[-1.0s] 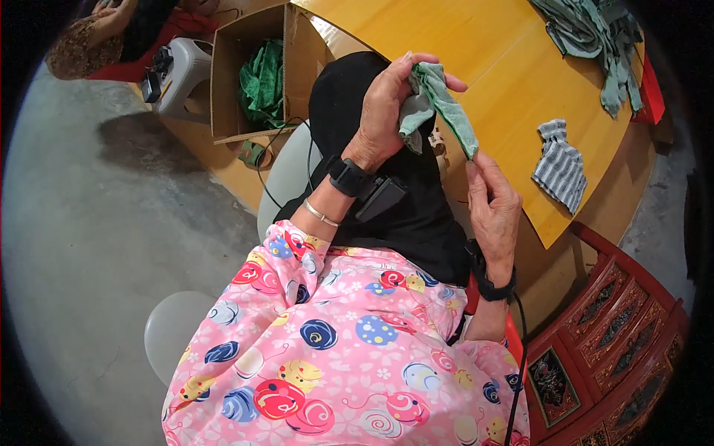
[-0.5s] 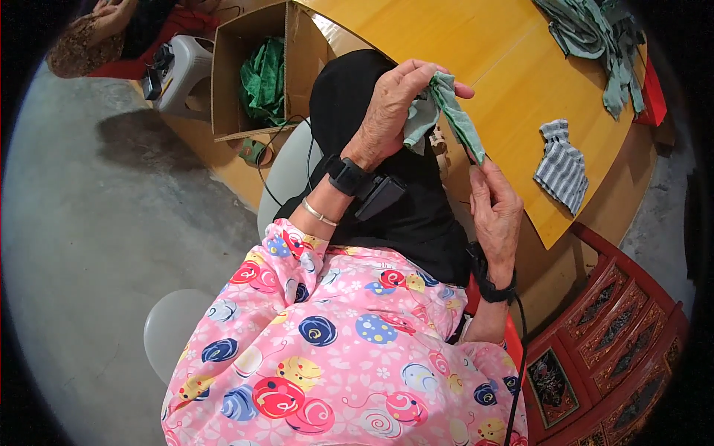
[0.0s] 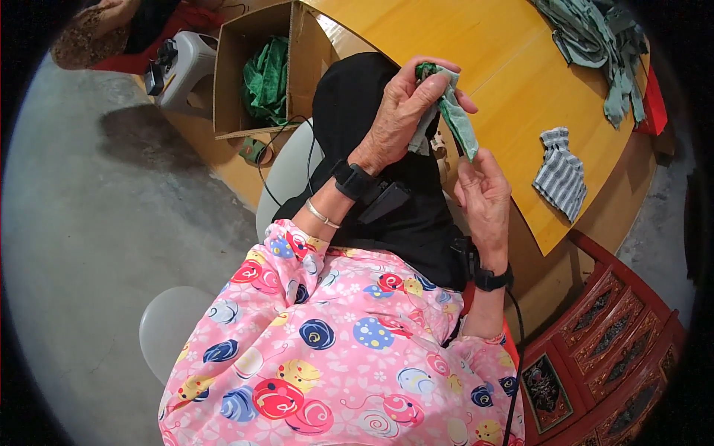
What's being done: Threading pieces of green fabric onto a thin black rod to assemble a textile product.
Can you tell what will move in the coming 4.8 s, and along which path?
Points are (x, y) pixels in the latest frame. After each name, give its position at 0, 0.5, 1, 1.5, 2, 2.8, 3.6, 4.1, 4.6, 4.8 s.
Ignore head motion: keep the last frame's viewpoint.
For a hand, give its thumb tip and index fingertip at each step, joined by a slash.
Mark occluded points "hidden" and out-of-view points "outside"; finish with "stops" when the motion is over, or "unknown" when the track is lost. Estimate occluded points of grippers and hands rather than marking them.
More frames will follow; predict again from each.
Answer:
green fabric piece: (442, 100) (440, 99) (451, 112) (449, 115) (446, 113) (448, 116) (447, 119) (452, 115) (445, 102) (446, 105)
thin black rod: hidden (462, 150) (487, 134) (487, 137) (478, 138) (480, 139) (476, 150) (465, 139) (466, 116) (470, 118)
left hand: (441, 80)/(457, 71) (424, 64)/(456, 62) (448, 94)/(460, 71) (442, 87)/(460, 74) (435, 78)/(458, 77) (443, 87)/(458, 77) (450, 100)/(467, 86) (448, 82)/(476, 91) (432, 65)/(458, 62) (441, 70)/(459, 66)
right hand: (463, 163)/(460, 145) (479, 179)/(471, 154) (505, 181)/(501, 157) (505, 185)/(502, 163) (500, 188)/(497, 166) (499, 188)/(496, 166) (492, 183)/(488, 161) (476, 172)/(469, 150) (476, 159)/(470, 132) (484, 162)/(479, 137)

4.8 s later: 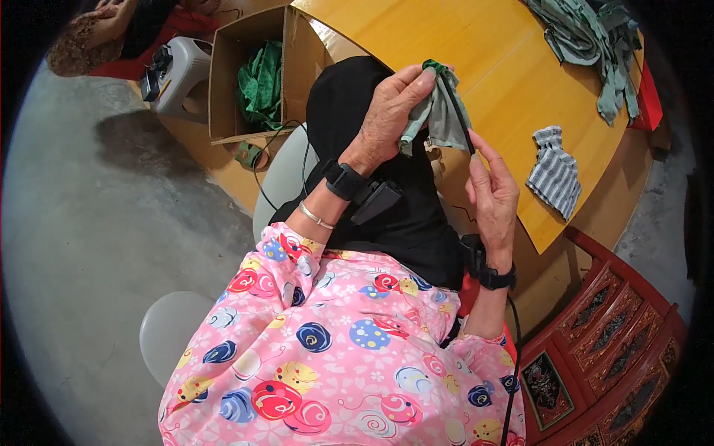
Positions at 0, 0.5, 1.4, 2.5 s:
green fabric piece: (435, 106) (437, 105) (443, 98) (447, 115)
thin black rod: (461, 118) (461, 127) (451, 118) (481, 160)
left hand: (429, 72)/(448, 66) (428, 74)/(448, 70) (438, 85)/(450, 72) (442, 100)/(462, 87)
right hand: (476, 161)/(470, 137) (478, 173)/(474, 149) (464, 147)/(458, 126) (488, 179)/(480, 157)

